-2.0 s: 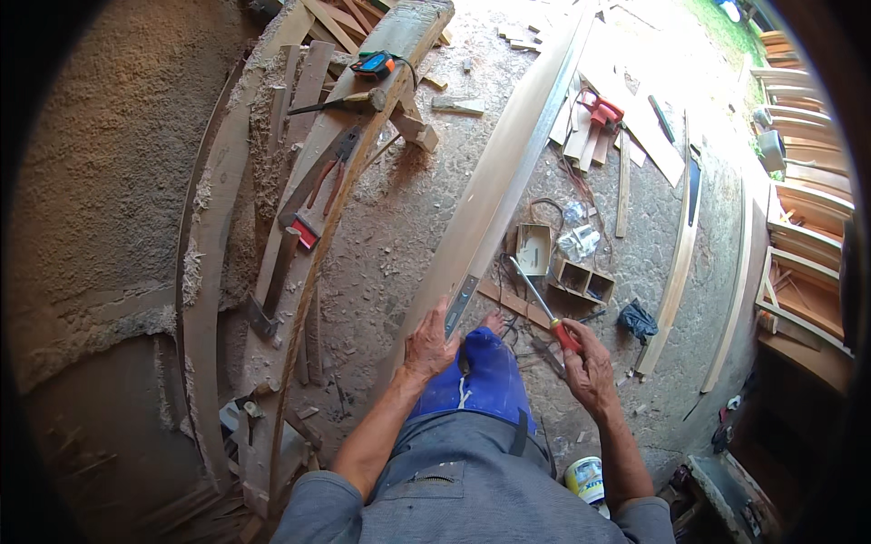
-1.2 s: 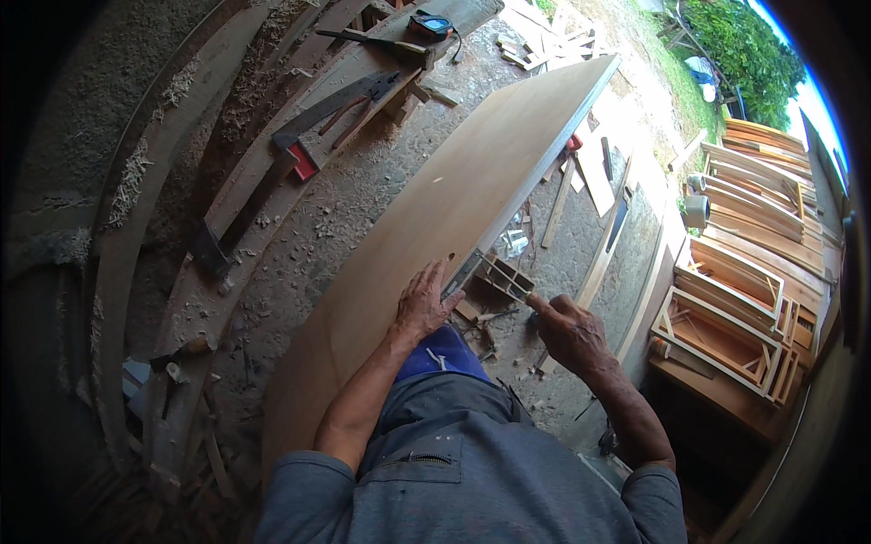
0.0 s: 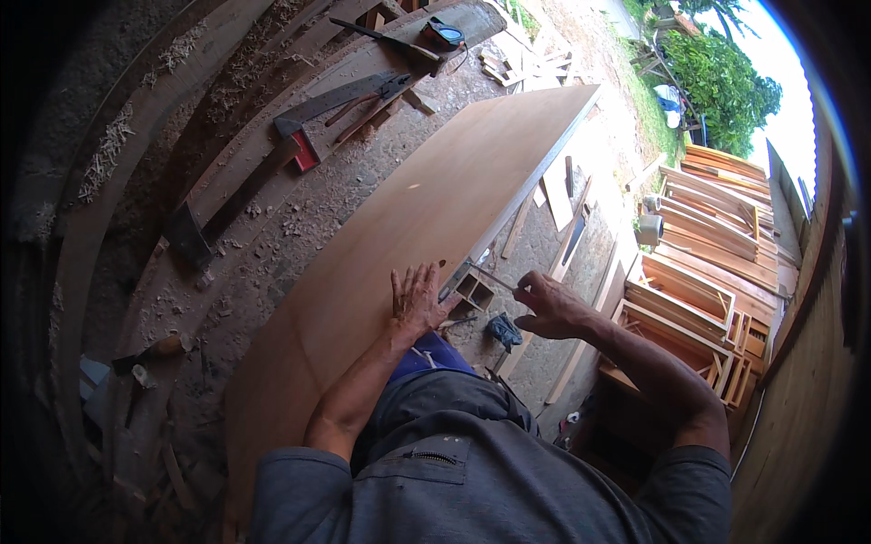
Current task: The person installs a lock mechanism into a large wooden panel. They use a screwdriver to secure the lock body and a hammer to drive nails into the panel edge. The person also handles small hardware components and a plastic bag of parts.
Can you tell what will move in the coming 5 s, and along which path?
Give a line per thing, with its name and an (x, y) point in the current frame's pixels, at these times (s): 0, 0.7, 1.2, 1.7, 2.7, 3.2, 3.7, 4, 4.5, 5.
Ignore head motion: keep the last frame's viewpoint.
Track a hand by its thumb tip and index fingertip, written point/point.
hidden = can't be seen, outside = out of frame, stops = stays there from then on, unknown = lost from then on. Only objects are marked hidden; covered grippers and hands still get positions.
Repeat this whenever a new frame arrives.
red-handled screwdriver: (513, 288) (515, 284) (511, 287) (508, 282) (512, 277) (510, 276) stops
left hand: (455, 299)/(431, 262) (457, 292)/(440, 250) (451, 291)/(438, 248) stops
right hand: (521, 307)/(521, 290) (534, 302)/(530, 282) (522, 305)/(523, 285) (520, 298)/(520, 279) (523, 275)/(527, 275) (519, 275)/(522, 280) (514, 274)/(516, 275) (537, 293)/(516, 272) stops

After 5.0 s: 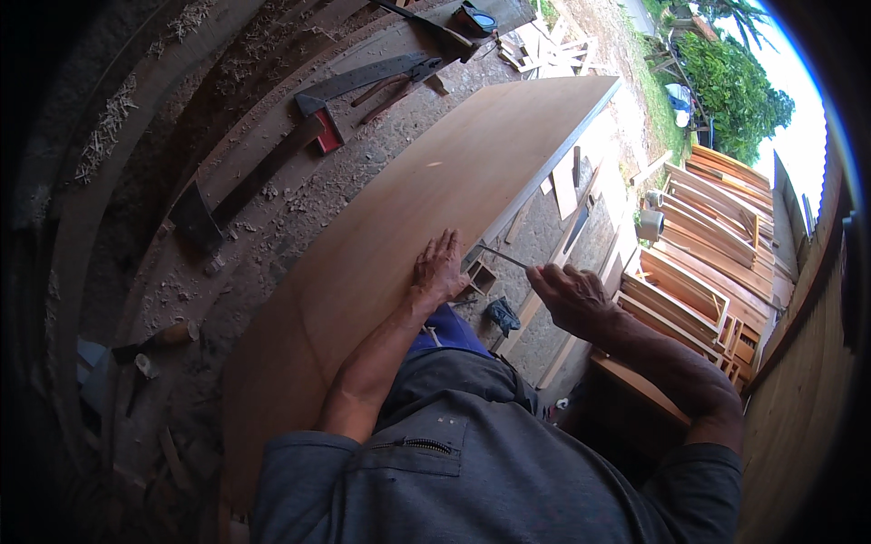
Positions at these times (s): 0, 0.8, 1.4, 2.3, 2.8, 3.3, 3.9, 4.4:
large wooden door panel: (400, 235) (398, 236) (396, 240) (389, 248) stops
red-handled screwdriver: (527, 268) (528, 272) (525, 283) (488, 321) (486, 323) (486, 323) (491, 312) (484, 321)
left hand: (462, 278)/(454, 231) (463, 278)/(455, 232) (464, 280)/(450, 232) (454, 299)/(432, 253) (455, 300)/(432, 254) (455, 298)/(435, 254) (453, 298)/(438, 254) (441, 297)/(439, 254)
right hand: (552, 290)/(535, 271) (539, 276)/(538, 269) (535, 298)/(534, 285) (511, 344)/(497, 325) (511, 348)/(494, 325) (508, 349)/(492, 323) (503, 326)/(498, 317) (505, 354)/(496, 326)

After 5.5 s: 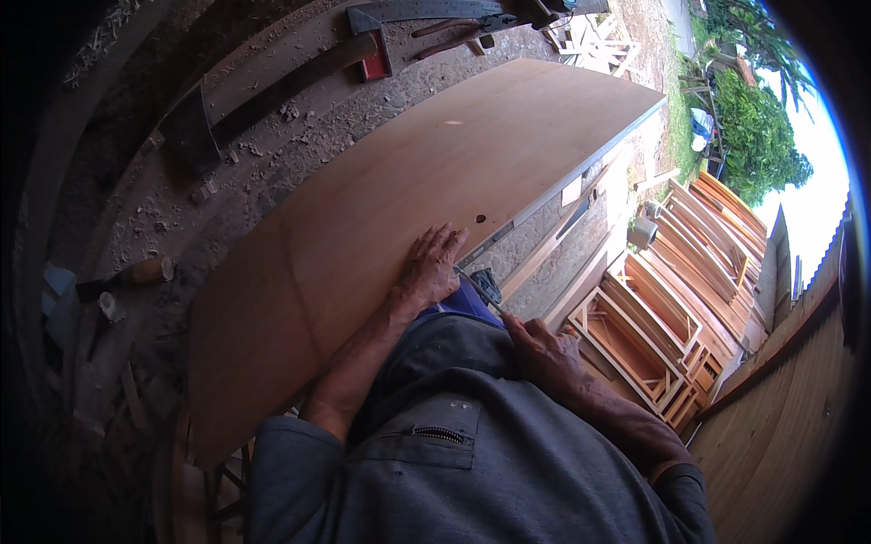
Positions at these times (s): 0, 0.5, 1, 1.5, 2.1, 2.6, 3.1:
large wooden door panel: (401, 207) (401, 199) (454, 149) (464, 122) (402, 78) (398, 70) (399, 53)
red-handled screwdriver: (497, 310) (494, 307) (483, 252) (442, 242) (406, 208) (405, 224) (404, 226)
left hand: (449, 270)/(463, 230) (442, 267)/(455, 220) (406, 212)/(407, 163) (376, 172)/(361, 132) (322, 111)/(274, 85) (316, 75)/(279, 54) (289, 60)/(255, 36)
right hand: (516, 352)/(508, 317) (510, 325)/(504, 309) (493, 276)/(493, 259) (449, 261)/(454, 250) (412, 221)/(416, 214) (414, 236)/(417, 230) (466, 205)/(470, 204)

